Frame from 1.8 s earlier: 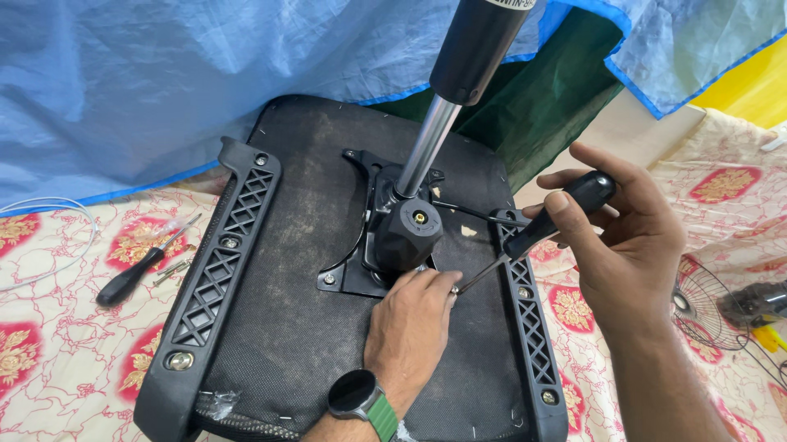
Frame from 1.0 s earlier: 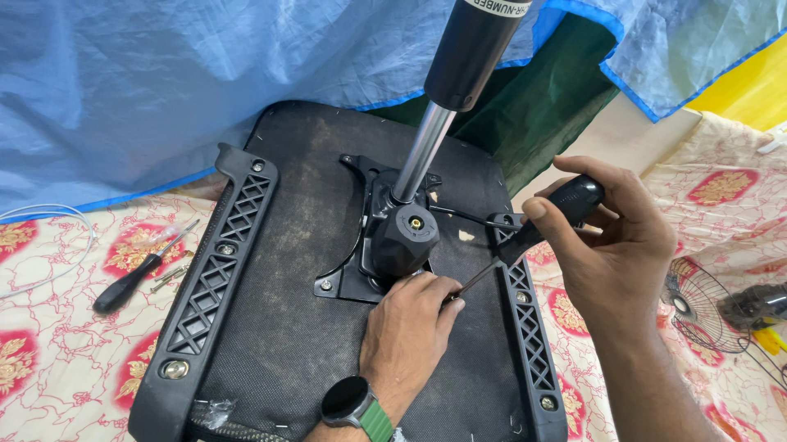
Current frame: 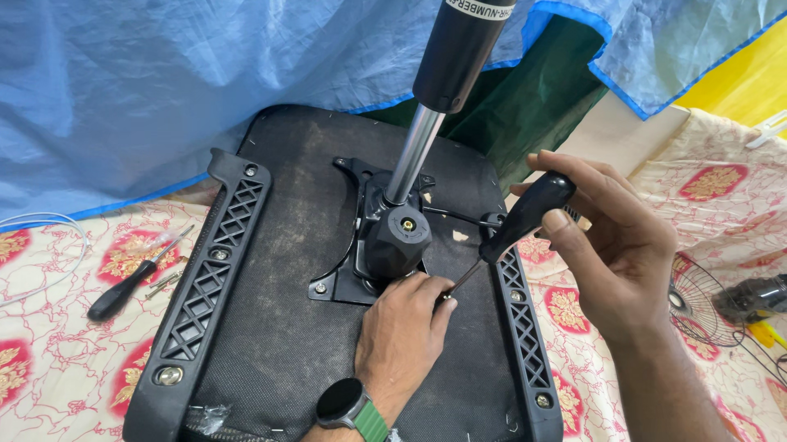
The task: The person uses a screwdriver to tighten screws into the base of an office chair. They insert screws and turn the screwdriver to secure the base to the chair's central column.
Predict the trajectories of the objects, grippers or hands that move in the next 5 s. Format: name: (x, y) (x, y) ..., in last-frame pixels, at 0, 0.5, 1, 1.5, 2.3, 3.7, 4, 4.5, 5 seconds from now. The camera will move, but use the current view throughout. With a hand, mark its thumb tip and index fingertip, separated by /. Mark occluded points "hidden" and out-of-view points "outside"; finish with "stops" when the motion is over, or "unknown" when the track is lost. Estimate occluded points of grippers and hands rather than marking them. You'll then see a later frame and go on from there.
large black-handled screwdriver: (516, 228) (516, 226) (518, 232) (521, 237) (517, 231) (511, 230) (491, 241) (508, 237) (525, 242)
right hand: (549, 221)/(550, 164) (533, 221)/(548, 156) (530, 214)/(546, 158) (527, 219)/(545, 163) (551, 230)/(547, 163) (474, 272)/(472, 249) (462, 281)/(464, 263) (461, 283)/(466, 280) (462, 278)/(465, 275)

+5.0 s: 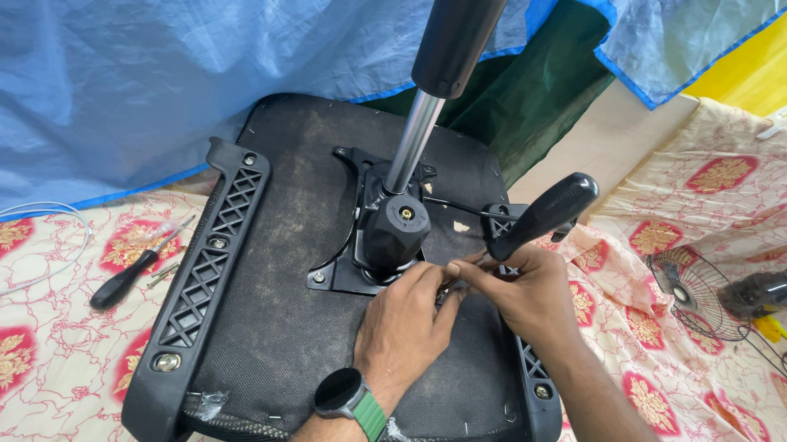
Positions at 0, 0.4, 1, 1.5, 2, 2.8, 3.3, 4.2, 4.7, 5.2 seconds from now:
large black-handled screwdriver: (524, 232) (517, 232) (509, 226) (509, 222) (500, 220) (508, 223) (503, 227) (496, 232) (485, 229) (504, 225)
right hand: (460, 268)/(463, 265) (461, 267)/(459, 264) (455, 268)/(452, 265) (456, 269)/(448, 259) (454, 267)/(448, 260) (457, 270)/(477, 274) (452, 269)/(470, 274) (447, 268)/(480, 284) (446, 272)/(466, 275) (456, 270)/(470, 275)

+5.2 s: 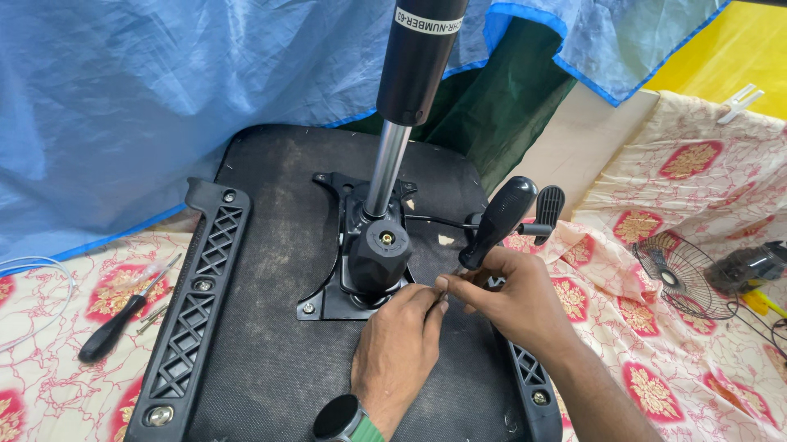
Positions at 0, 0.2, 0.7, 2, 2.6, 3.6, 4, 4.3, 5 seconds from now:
large black-handled screwdriver: (488, 233) (488, 240) (460, 254) (471, 239) (477, 247) (465, 242) (475, 242) (470, 238) (452, 239)
right hand: (446, 283)/(461, 285) (444, 282)/(449, 278) (432, 294)/(439, 287) (440, 288)/(452, 285) (439, 290)/(454, 292) (433, 289)/(444, 287) (437, 287)/(443, 285) (441, 286)/(440, 280) (432, 287)/(443, 287)

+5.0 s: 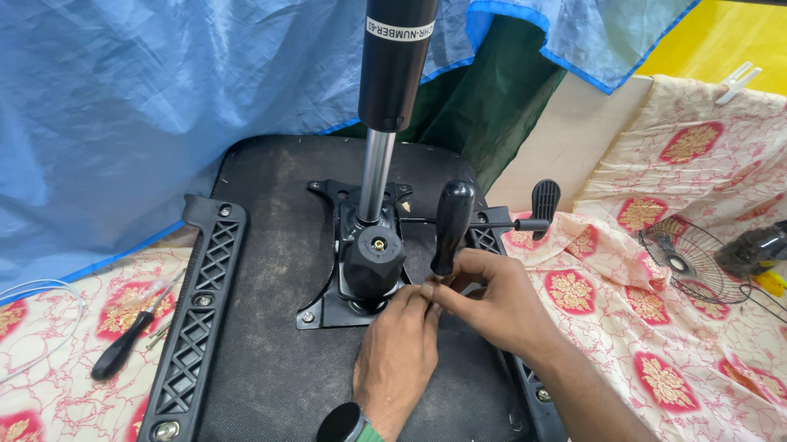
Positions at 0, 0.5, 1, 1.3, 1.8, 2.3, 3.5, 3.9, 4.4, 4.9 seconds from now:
large black-handled screwdriver: (448, 241) (457, 249) (449, 251) (458, 261) (474, 240) (469, 239) (468, 232) (477, 239) (471, 245) (485, 263)
right hand: (429, 290)/(441, 290) (431, 293)/(434, 289) (432, 290)/(440, 289) (427, 298)/(428, 292) (434, 286)/(446, 285) (435, 290)/(450, 288) (448, 288)/(452, 280) (444, 290)/(447, 282) (435, 290)/(434, 281) (441, 298)/(444, 291)

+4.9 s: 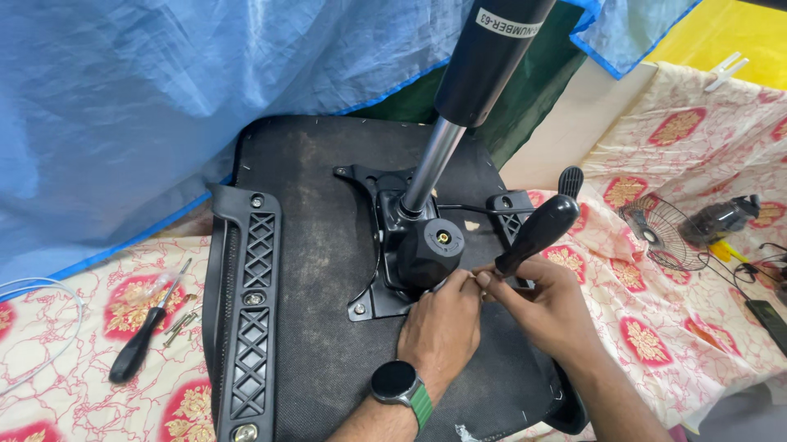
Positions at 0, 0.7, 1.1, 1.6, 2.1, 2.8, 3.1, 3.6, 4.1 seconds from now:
right hand: (485, 280)/(483, 272) (484, 277)/(482, 274) (479, 278)/(487, 276) (485, 281)/(496, 287) (485, 280)/(489, 276) (483, 277)/(485, 270) (481, 276)/(490, 281) (534, 249)/(541, 199) (511, 249)/(580, 178)

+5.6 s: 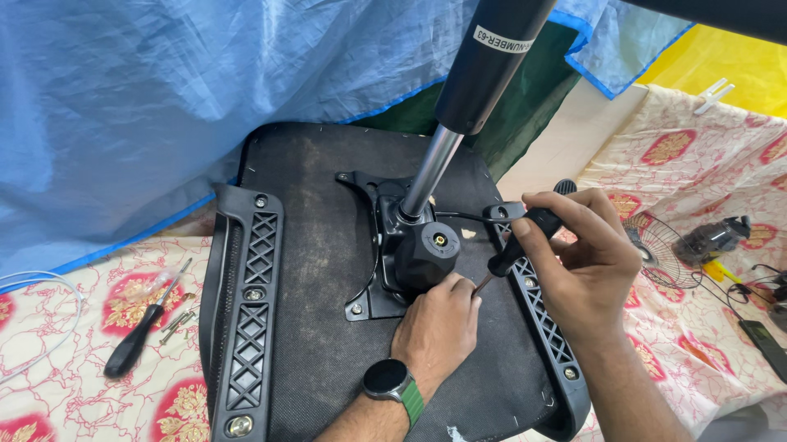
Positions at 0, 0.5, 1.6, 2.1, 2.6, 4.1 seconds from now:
right hand: (520, 220)/(529, 188) (514, 227)/(528, 196) (533, 241)/(540, 200) (542, 251)/(555, 195) (530, 252)/(554, 197) (528, 263)/(546, 202)

